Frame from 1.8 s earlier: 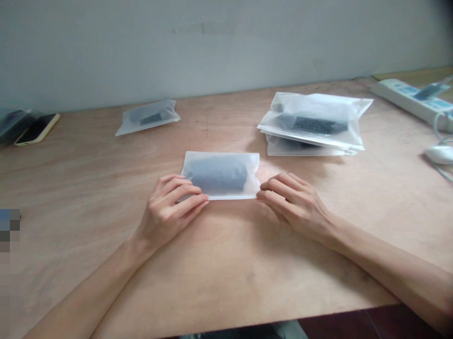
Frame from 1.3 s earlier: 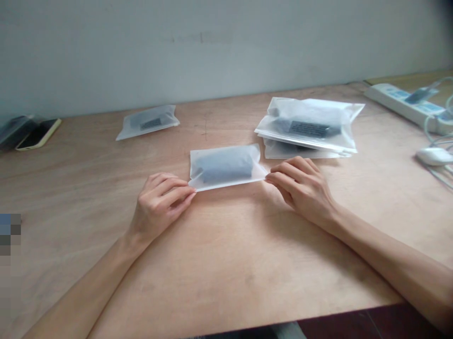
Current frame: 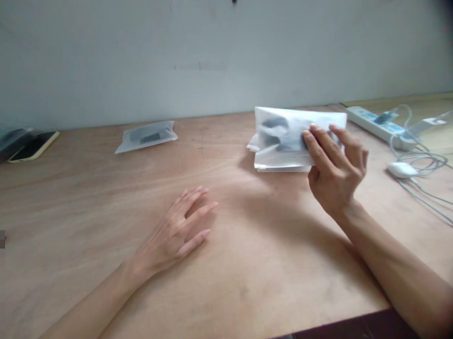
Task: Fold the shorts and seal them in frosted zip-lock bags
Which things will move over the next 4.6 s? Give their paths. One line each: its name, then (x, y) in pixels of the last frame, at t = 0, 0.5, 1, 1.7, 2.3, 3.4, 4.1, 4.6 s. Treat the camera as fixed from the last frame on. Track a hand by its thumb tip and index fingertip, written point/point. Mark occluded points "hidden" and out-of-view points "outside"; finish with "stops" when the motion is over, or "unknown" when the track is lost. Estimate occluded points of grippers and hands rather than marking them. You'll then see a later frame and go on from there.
frosted zip-lock bag: (299, 137) (305, 141) (290, 185) (290, 185) (290, 185) (243, 208) (228, 205) (229, 206)
navy blue shorts: (297, 137) (302, 141) (290, 185) (290, 185) (290, 185) (243, 209) (228, 206) (228, 206)
left hand: (205, 229)/(217, 205) (207, 231)/(220, 206) (208, 231)/(220, 205) (208, 231)/(220, 205) (208, 231)/(220, 205) (216, 246)/(229, 238) (202, 228)/(201, 230) (200, 235)/(205, 241)
right hand: (315, 157)/(304, 134) (274, 179)/(273, 149) (241, 236)/(224, 207) (241, 236)/(224, 208) (244, 227)/(228, 208) (234, 245)/(224, 213) (251, 219)/(235, 205) (251, 218)/(235, 207)

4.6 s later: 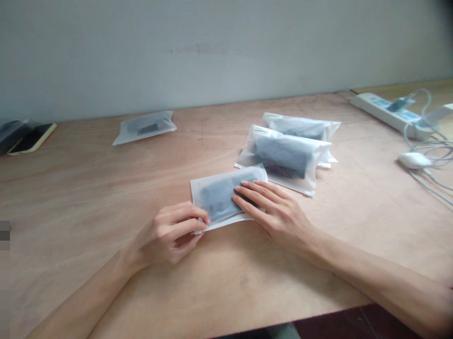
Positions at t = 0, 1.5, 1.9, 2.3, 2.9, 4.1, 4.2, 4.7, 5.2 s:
frosted zip-lock bag: (229, 198) (231, 200) (220, 191) (215, 182) (212, 178) (216, 191) (217, 194) stops
navy blue shorts: (228, 198) (231, 199) (221, 191) (215, 182) (212, 179) (216, 193) (216, 196) (219, 199) (221, 222)
left hand: (200, 226)/(204, 233) (196, 232)/(193, 248) (185, 220)/(185, 232) (181, 211)/(185, 218) (176, 205)/(178, 215) (196, 218)/(201, 222) (200, 223)/(205, 228) (210, 225)/(222, 203) (209, 228)/(219, 196)
right hand: (251, 210)/(236, 199) (247, 237)/(240, 241) (253, 216)/(248, 218) (259, 202)/(255, 204) (261, 192)/(259, 194) (241, 230)/(223, 219) (236, 233)/(223, 219) (230, 244)/(226, 217) (235, 252)/(230, 234)

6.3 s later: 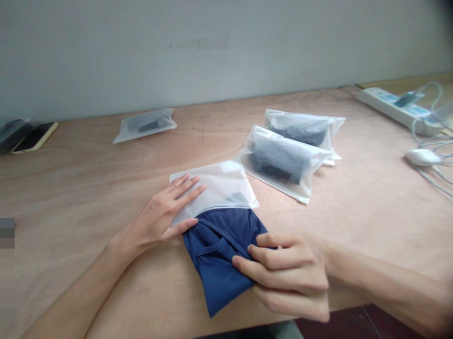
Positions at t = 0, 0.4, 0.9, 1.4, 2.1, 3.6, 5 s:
frosted zip-lock bag: (214, 188) (197, 164) (196, 155) stops
navy blue shorts: (225, 254) (217, 237) (214, 224) (233, 203) (233, 206) (217, 200) (215, 203)
left hand: (196, 220)/(205, 187) (181, 190)/(188, 179) (183, 191)/(190, 171) (193, 207)/(197, 207) (197, 230)/(209, 225) (172, 208)/(192, 201) (175, 186)/(167, 180)
right hand: (259, 292)/(256, 288) (247, 267)/(243, 262) (252, 242)/(235, 220) (260, 194)/(251, 175) (258, 199)/(255, 182) (256, 200)/(252, 195) (265, 178)/(265, 172)

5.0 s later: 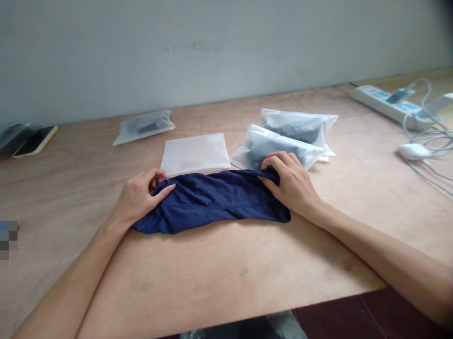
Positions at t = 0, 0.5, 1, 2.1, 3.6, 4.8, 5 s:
navy blue shorts: (214, 201) (211, 203) (221, 247) (219, 235) (219, 232) (216, 241) (218, 238)
left hand: (175, 185)/(166, 180) (140, 205)/(143, 208) (118, 267)/(182, 232) (185, 259)/(204, 206) (186, 267)/(208, 216) (152, 290)/(145, 287) (147, 264)/(143, 268)
right hand: (262, 175)/(262, 170) (266, 179)/(269, 180) (341, 315)/(283, 276) (246, 236)/(228, 194) (247, 235)/(230, 194) (289, 282)/(286, 279) (285, 267)/(280, 272)

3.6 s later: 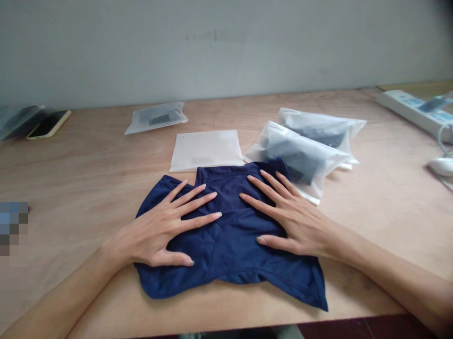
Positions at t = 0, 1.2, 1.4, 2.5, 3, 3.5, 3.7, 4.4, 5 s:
navy blue shorts: (230, 234) (230, 243) (233, 241) (230, 205) (226, 205) (229, 205) (229, 205) (230, 205) (234, 205)
left hand: (194, 266)/(220, 216) (165, 290)/(157, 285) (160, 262)/(155, 264) (169, 183)/(169, 169) (185, 212)/(205, 192) (190, 218)/(202, 188) stops
right hand: (259, 239)/(244, 195) (306, 295)/(303, 292) (305, 280)/(298, 284) (288, 176)/(288, 160) (260, 227)/(243, 203) (264, 209)/(250, 189) (269, 196)/(258, 184) (265, 206)/(254, 184) (274, 184)/(283, 177)

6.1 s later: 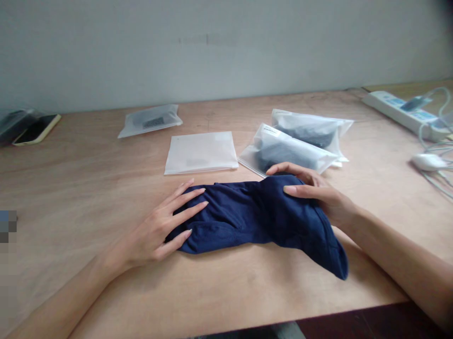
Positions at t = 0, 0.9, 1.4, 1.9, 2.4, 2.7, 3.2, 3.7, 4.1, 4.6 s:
navy blue shorts: (249, 217) (211, 219) (212, 217) (224, 211) (228, 211) (230, 210) (236, 204) (232, 203) (219, 210) (218, 212)
left hand: (186, 226)/(209, 205) (185, 231)/(177, 177) (192, 224)/(210, 199) (198, 236)/(215, 212) (188, 238)/(214, 220) (190, 234)/(215, 219) (192, 250)/(216, 224) (196, 253)/(218, 225) (192, 241)/(205, 224) (204, 241)/(215, 199)
right hand: (282, 188)/(269, 174) (212, 213)/(203, 171) (225, 258)/(204, 226) (249, 254)/(224, 220) (259, 215)/(238, 198) (255, 200)/(255, 175) (264, 200)/(253, 173) (257, 217)/(262, 182) (248, 250)/(221, 239) (242, 274)/(217, 249)

